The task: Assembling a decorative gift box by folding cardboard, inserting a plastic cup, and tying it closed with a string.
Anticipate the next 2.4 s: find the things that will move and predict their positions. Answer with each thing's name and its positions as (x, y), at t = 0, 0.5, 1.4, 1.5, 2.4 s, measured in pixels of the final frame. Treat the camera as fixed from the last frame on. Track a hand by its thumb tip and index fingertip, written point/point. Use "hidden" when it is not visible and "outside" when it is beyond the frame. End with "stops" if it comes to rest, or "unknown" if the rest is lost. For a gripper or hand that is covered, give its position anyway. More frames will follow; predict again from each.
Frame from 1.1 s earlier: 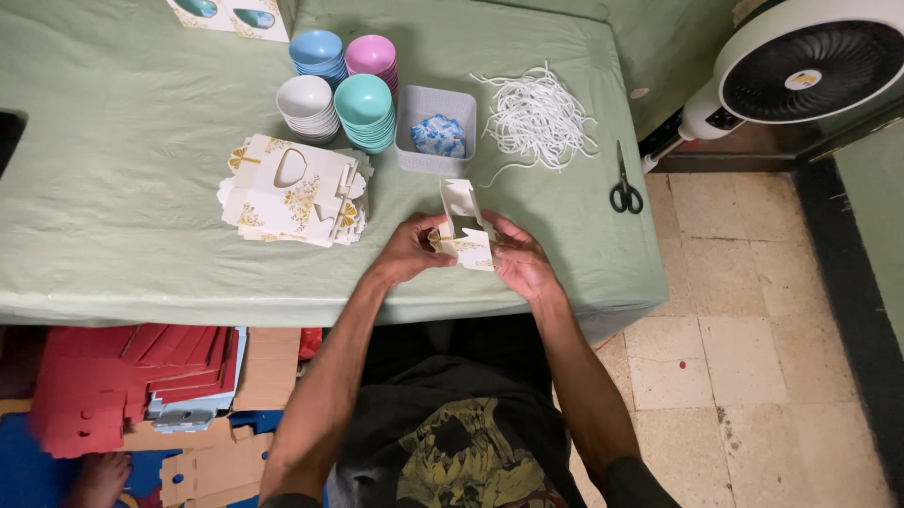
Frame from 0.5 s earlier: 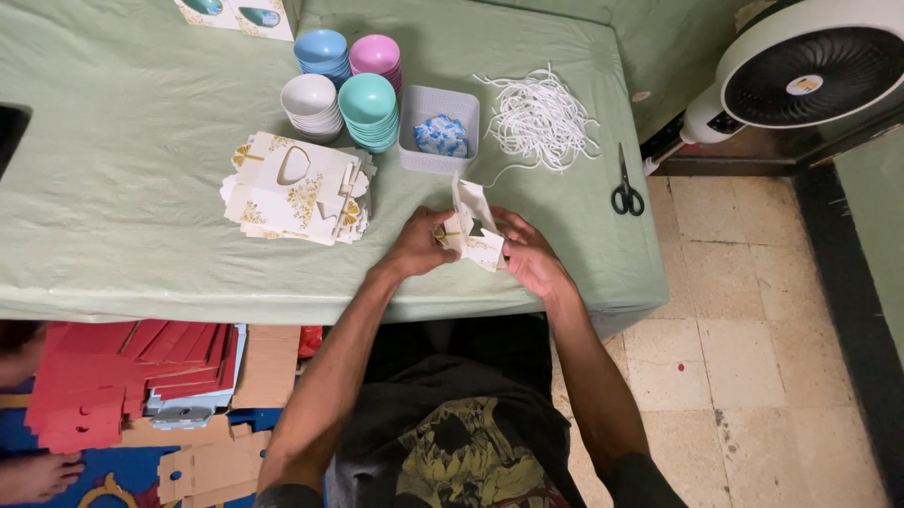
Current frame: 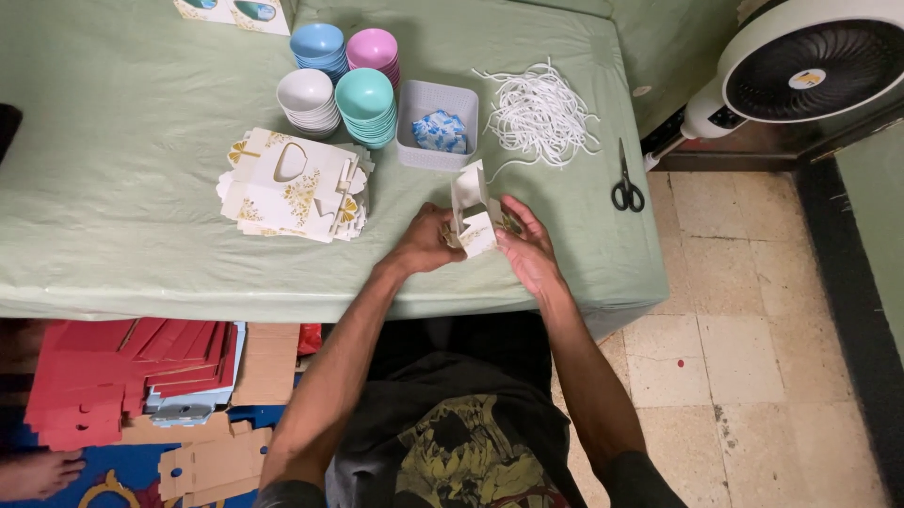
left hand: (464, 255)/(464, 221) (460, 251)/(446, 204) (461, 256)/(452, 214) (463, 260)/(445, 210) (506, 256)/(455, 183)
right hand: (495, 235)/(504, 195) (478, 251)/(498, 205) (491, 257)/(498, 242) (489, 257)/(497, 241) (519, 239)/(518, 203)

